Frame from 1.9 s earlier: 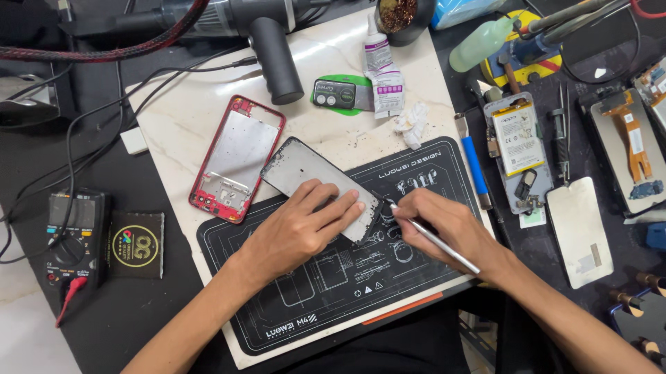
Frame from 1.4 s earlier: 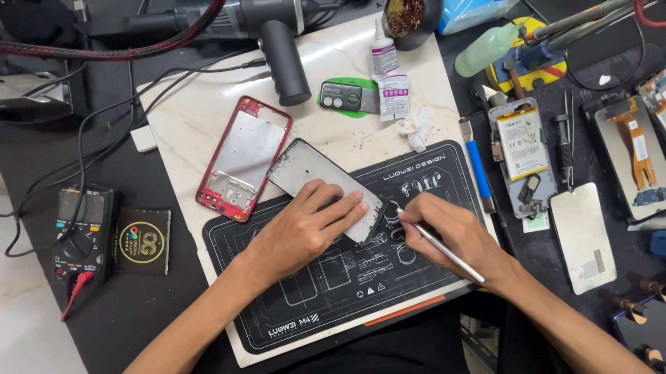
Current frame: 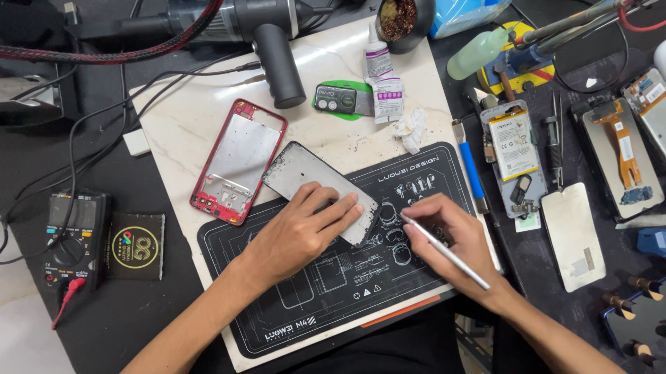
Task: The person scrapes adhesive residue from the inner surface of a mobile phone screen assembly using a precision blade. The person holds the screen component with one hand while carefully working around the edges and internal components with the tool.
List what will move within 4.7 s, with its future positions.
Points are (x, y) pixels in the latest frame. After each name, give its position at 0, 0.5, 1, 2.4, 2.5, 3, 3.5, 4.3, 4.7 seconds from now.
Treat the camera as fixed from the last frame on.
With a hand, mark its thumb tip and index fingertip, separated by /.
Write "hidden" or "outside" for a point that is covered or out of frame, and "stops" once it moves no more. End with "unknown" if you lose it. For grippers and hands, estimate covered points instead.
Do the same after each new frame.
silver precision blade knife: (439, 246) (435, 249) (432, 249) (431, 244) (423, 238) (419, 235) (424, 237) (430, 244) (426, 252)
right hand: (410, 231)/(409, 215) (404, 233)/(405, 222) (402, 235)/(406, 224) (394, 230)/(394, 214) (395, 230)/(394, 212) (388, 227)/(388, 211) (391, 224)/(390, 209) (397, 232)/(396, 221) (397, 240)/(403, 227)

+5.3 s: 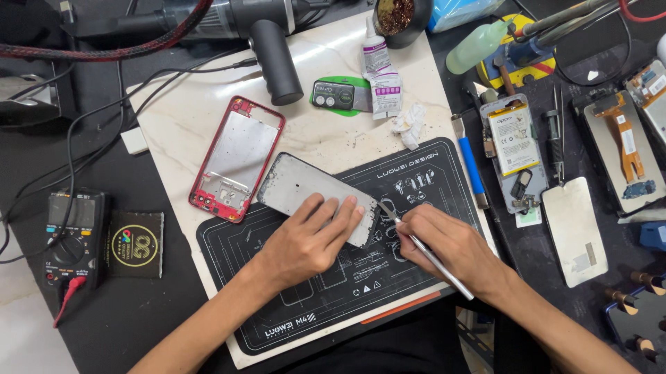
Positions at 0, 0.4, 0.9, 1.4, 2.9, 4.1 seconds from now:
silver precision blade knife: (428, 252) (429, 252) (427, 252) (430, 245) (426, 244) (413, 238)
right hand: (399, 243)/(406, 231) (400, 247)/(405, 233) (397, 247)/(401, 230) (402, 243)/(404, 231) (399, 240)/(401, 228) (389, 234)/(392, 224)

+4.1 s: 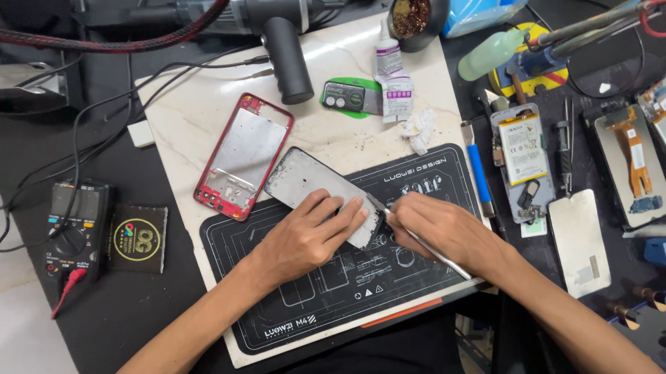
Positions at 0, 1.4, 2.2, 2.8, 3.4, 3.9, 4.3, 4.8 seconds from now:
silver precision blade knife: (420, 239) (424, 241) (420, 239) (399, 224) (405, 230) (392, 217) (390, 215) (383, 210)
right hand: (396, 235)/(400, 225) (394, 233)/(397, 221) (391, 231)/(394, 218) (378, 224)/(380, 211) (377, 222)/(378, 209) (370, 217)/(373, 202) (368, 216)/(370, 202) (360, 212)/(365, 198)

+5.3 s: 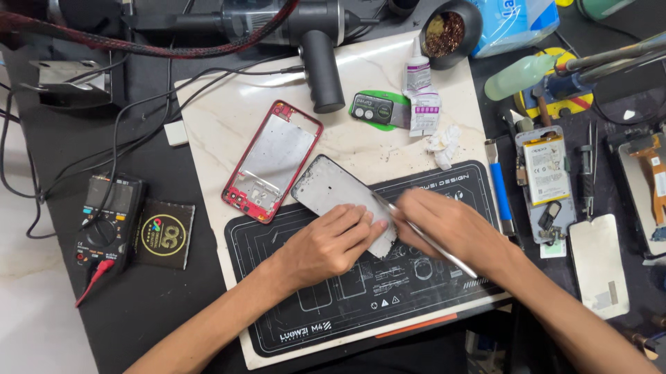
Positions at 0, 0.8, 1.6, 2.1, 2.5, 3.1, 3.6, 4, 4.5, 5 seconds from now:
silver precision blade knife: (426, 236) (465, 260) (459, 258) (453, 250) (451, 251) (445, 249) (432, 236) (424, 229) (427, 233) (446, 239)
right hand: (398, 227)/(403, 214) (435, 247)/(440, 234) (425, 246)/(430, 231) (421, 247)/(424, 226) (420, 244)/(423, 225) (413, 240)/(415, 222) (405, 234)/(409, 213) (398, 224)/(401, 206) (395, 223)/(396, 207) (410, 224)/(414, 209)

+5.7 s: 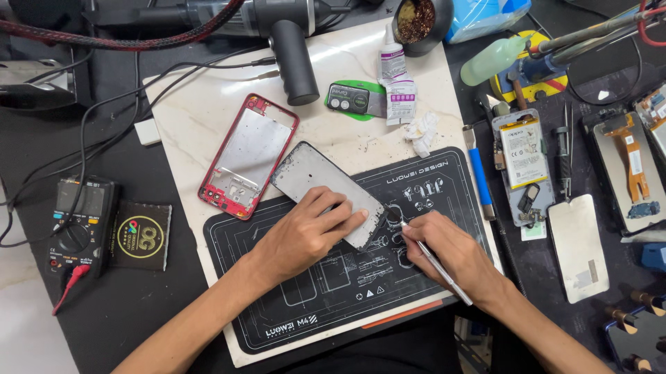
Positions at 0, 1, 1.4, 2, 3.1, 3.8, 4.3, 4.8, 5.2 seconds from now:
silver precision blade knife: (433, 259) (430, 260) (424, 251) (413, 244) (410, 238) (396, 231) (400, 229) (386, 221) (422, 249)
right hand: (404, 246)/(407, 229) (399, 245)/(402, 228) (393, 238)/(395, 221) (384, 232)/(389, 217) (381, 225)/(381, 209) (368, 219)/(370, 204) (369, 217)/(372, 204) (361, 212)/(365, 199) (395, 238)/(400, 224)

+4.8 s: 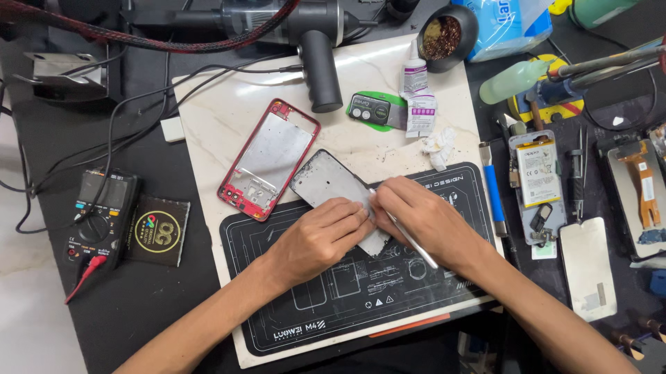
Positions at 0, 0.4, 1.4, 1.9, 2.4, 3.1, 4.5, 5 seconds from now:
silver precision blade knife: (403, 229) (436, 259) (441, 261) (440, 257) (438, 255) (434, 250) (435, 237) (439, 247)
right hand: (378, 218)/(383, 206) (409, 246)/(415, 233) (418, 255)/(424, 243) (418, 254)/(423, 239) (414, 247)/(420, 237) (406, 241)/(413, 232) (405, 225)/(403, 207) (427, 252)/(429, 235)

